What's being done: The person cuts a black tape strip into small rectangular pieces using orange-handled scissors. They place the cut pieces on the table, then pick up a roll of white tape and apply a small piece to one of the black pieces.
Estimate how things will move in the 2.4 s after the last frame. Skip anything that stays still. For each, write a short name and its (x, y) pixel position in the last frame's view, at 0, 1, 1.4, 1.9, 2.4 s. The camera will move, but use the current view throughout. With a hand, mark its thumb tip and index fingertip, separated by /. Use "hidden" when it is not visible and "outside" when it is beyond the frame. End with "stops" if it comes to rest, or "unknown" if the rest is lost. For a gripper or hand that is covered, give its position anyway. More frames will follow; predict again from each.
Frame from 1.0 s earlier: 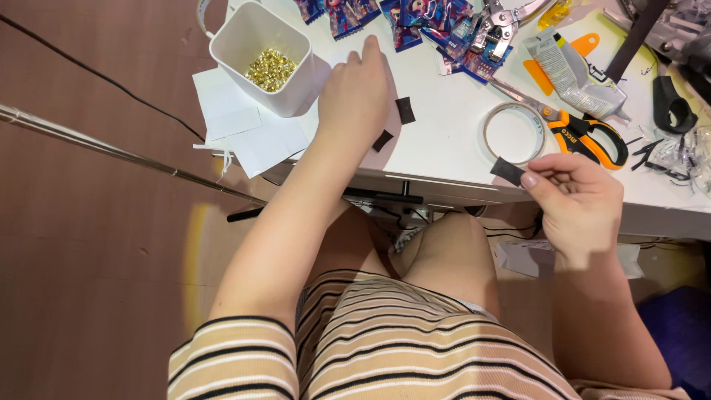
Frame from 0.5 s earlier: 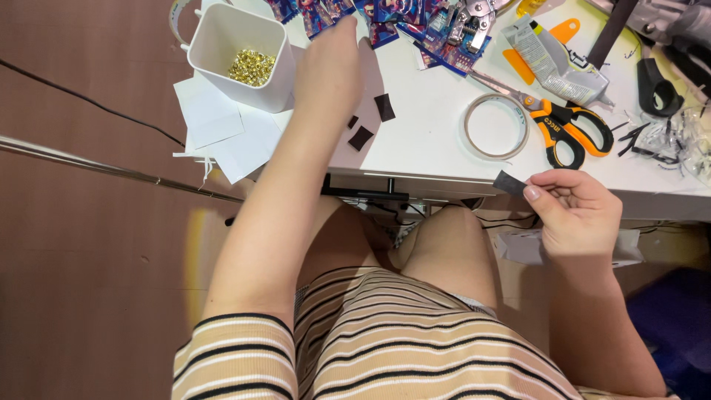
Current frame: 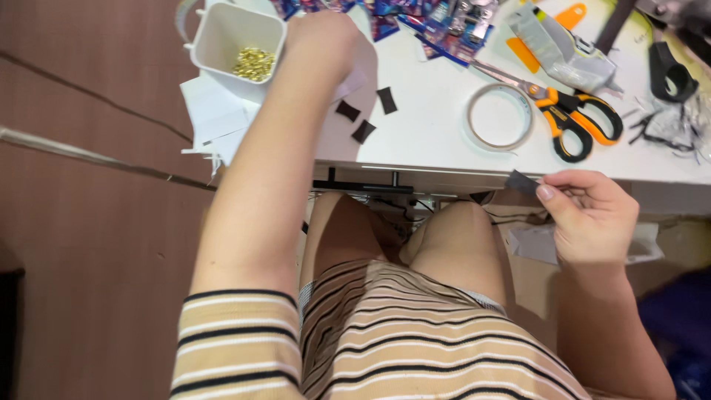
black rectangular tape piece: (522, 183) outside stops
white paper sheet: (350, 82) (350, 82) (350, 82) (338, 85) (353, 57)
black rectangular tape piece: (348, 110) (348, 110) (348, 110) (348, 110) (342, 91)
left hand: (330, 58)/(342, 50) (260, 111)/(231, 62) (261, 109)/(230, 77) (257, 110)/(231, 82) (258, 111)/(230, 74)
right hand: (541, 185)/(552, 177) (363, 81)/(362, 49) (337, 80)/(344, 51) (331, 85)/(333, 50) (364, 34)/(372, 34)

